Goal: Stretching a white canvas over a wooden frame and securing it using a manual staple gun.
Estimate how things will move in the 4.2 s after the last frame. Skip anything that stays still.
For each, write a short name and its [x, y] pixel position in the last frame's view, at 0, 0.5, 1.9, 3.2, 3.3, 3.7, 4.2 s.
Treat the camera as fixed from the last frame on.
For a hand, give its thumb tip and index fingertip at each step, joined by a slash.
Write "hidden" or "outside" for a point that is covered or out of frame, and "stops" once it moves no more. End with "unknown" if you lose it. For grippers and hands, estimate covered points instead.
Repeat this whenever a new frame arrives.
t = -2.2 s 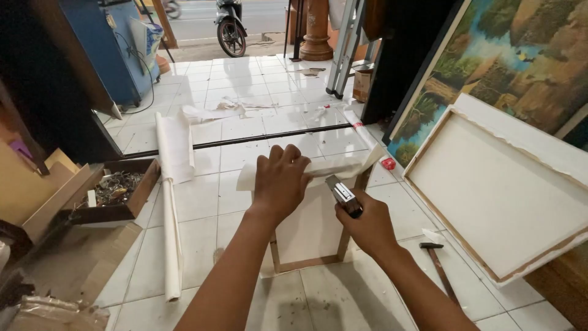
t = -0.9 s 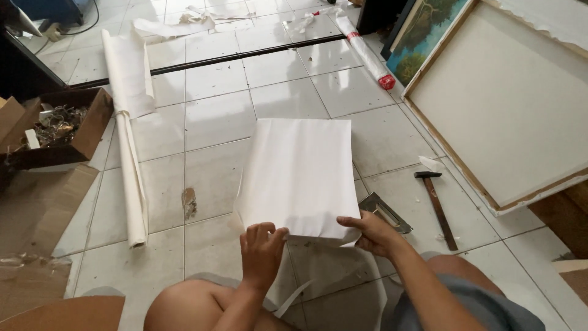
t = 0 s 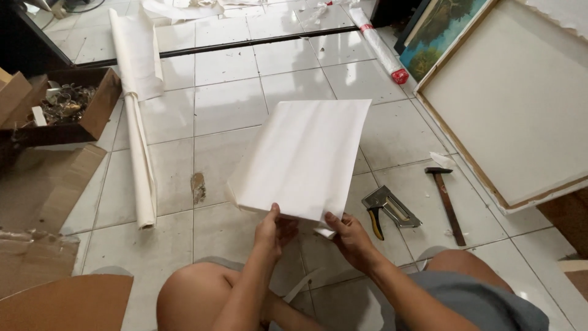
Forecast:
small white canvas on wooden frame: [304, 162] [297, 167] [318, 185] [315, 187] [313, 188] [298, 187] [298, 190]
left hand: [275, 202]/[280, 214] [280, 206]/[288, 217] [290, 198]/[293, 223] [316, 216]/[317, 211] [313, 216]/[314, 211] [310, 222]/[310, 219] [298, 209]/[304, 235]
right hand: [321, 208]/[314, 214] [311, 225]/[306, 227] [328, 197]/[338, 210] [317, 211]/[315, 224] [312, 215]/[325, 231] [301, 221]/[315, 236] [303, 225]/[308, 227]

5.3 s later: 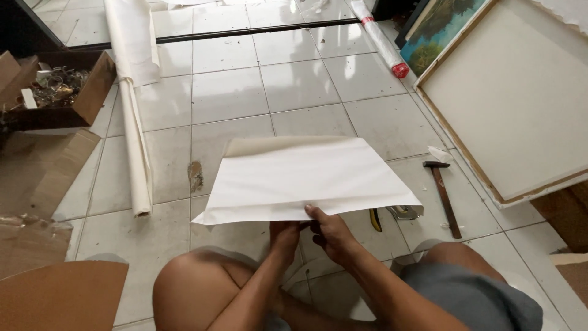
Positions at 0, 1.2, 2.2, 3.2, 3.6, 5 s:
small white canvas on wooden frame: [303, 179] [304, 179] [307, 165] [308, 169] [308, 167] [305, 166]
metal staple gun with black and yellow handle: [395, 213] [395, 213] [395, 213] [395, 213] [379, 202] [343, 162]
left hand: [307, 200]/[298, 199] [302, 193]/[295, 195] [304, 138]/[309, 154] [319, 153]/[304, 149] [311, 153]/[310, 156] [312, 147]/[315, 162]
right hand: [305, 205]/[313, 213] [308, 204]/[315, 203] [311, 139]/[326, 170] [313, 151]/[325, 176] [368, 182]/[373, 186] [322, 163]/[322, 171]

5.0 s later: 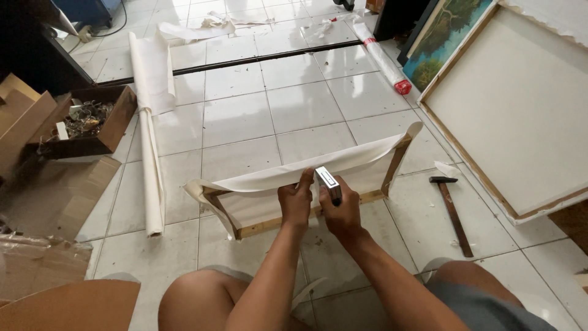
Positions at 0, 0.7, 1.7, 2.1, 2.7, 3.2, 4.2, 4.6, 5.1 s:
small white canvas on wooden frame: [305, 187] [305, 189] [307, 194] [309, 183] [286, 187] [308, 172] [330, 169] [316, 179] [329, 183]
metal staple gun with black and yellow handle: [328, 186] [324, 196] [331, 217] [379, 235] [359, 220] stops
left hand: [311, 169]/[315, 183] [303, 173]/[307, 194] [309, 199]/[313, 209] [298, 154]/[299, 168] [259, 210]/[270, 208] [286, 218]/[302, 222] [253, 218]/[264, 221] [290, 223]/[293, 226] [270, 215]/[270, 221]
right hand: [320, 184]/[321, 191] [318, 218]/[321, 193] [325, 221]/[335, 217] [353, 240]/[371, 227] [381, 195]/[396, 220] [348, 205]/[341, 217] [374, 194]/[372, 198] [328, 213]/[325, 221] [371, 195]/[367, 192]

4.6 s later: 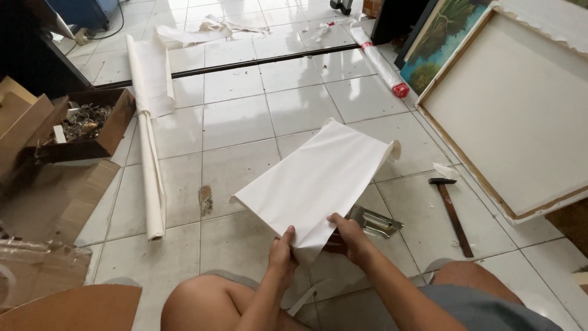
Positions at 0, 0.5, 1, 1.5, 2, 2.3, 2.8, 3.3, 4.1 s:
small white canvas on wooden frame: [315, 182] [327, 187] [315, 184] [307, 188] [310, 189] [312, 188] [312, 190] stops
left hand: [290, 226]/[292, 229] [270, 218]/[269, 225] [229, 228]/[244, 226] [273, 221]/[274, 227] [269, 222]/[266, 231] [269, 220]/[264, 230] [269, 223]/[263, 230] [268, 216]/[265, 222] [323, 222]/[330, 227]
right hand: [328, 216]/[324, 224] [369, 198]/[365, 195] [363, 197]/[357, 219] [344, 204]/[340, 216] [391, 206]/[388, 216] [396, 202]/[401, 208] [415, 199]/[410, 205] [417, 195]/[400, 201] [334, 201]/[328, 209]

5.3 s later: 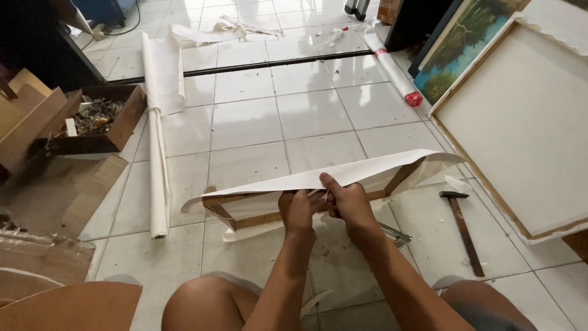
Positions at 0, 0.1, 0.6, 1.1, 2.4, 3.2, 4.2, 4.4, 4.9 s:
metal staple gun with black and yellow handle: [393, 236] [393, 236] [393, 236] [393, 236] [393, 236] [393, 236] [362, 232] [361, 232] [338, 204]
left hand: [312, 186]/[307, 177] [315, 186]/[311, 177] [310, 189]/[301, 173] [307, 166]/[301, 169] [310, 175]/[307, 173] [311, 164]/[316, 183] [307, 169]/[313, 179] stops
right hand: [320, 175]/[328, 199] [324, 174]/[327, 195] [317, 171]/[330, 194] [315, 167]/[325, 187] [311, 156]/[317, 170] [315, 170]/[326, 194] [362, 263]/[383, 231] [359, 255]/[374, 227] [332, 224]/[333, 221]

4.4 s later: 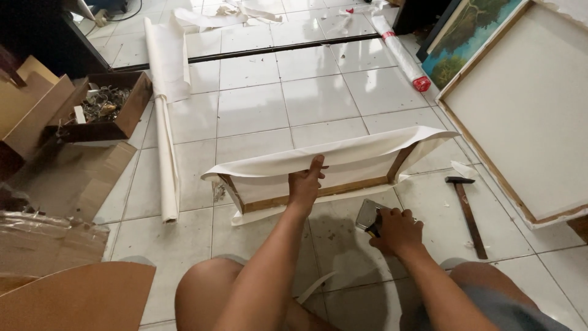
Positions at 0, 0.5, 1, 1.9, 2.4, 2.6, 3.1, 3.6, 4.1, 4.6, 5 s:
small white canvas on wooden frame: [317, 175] [319, 173] [319, 174] [317, 174] [318, 174] [319, 175] [321, 176] [320, 171] [321, 177] [329, 206] [291, 195]
metal staple gun with black and yellow handle: [371, 218] [351, 191] [346, 160] [337, 172] [338, 178] [334, 177] [332, 175] [333, 172] [338, 181] [365, 231] [372, 239]
left hand: [319, 159]/[324, 167] [320, 158]/[325, 168] [321, 155]/[326, 166] [320, 160]/[326, 172] [317, 157]/[322, 170] [316, 160]/[320, 171] [317, 166]/[322, 177] [322, 161]/[330, 172] [323, 167]/[332, 180] [315, 205]/[314, 212] [256, 210]/[265, 216]
right hand: [369, 240]/[384, 213] [345, 210]/[345, 207] [335, 169]/[340, 168] [329, 175]/[332, 180] [328, 187]/[333, 182] [328, 198]/[331, 177] [320, 186]/[326, 180] [322, 178]/[329, 180] [329, 185]/[336, 191] [357, 252]/[372, 230] [371, 219]/[375, 203]

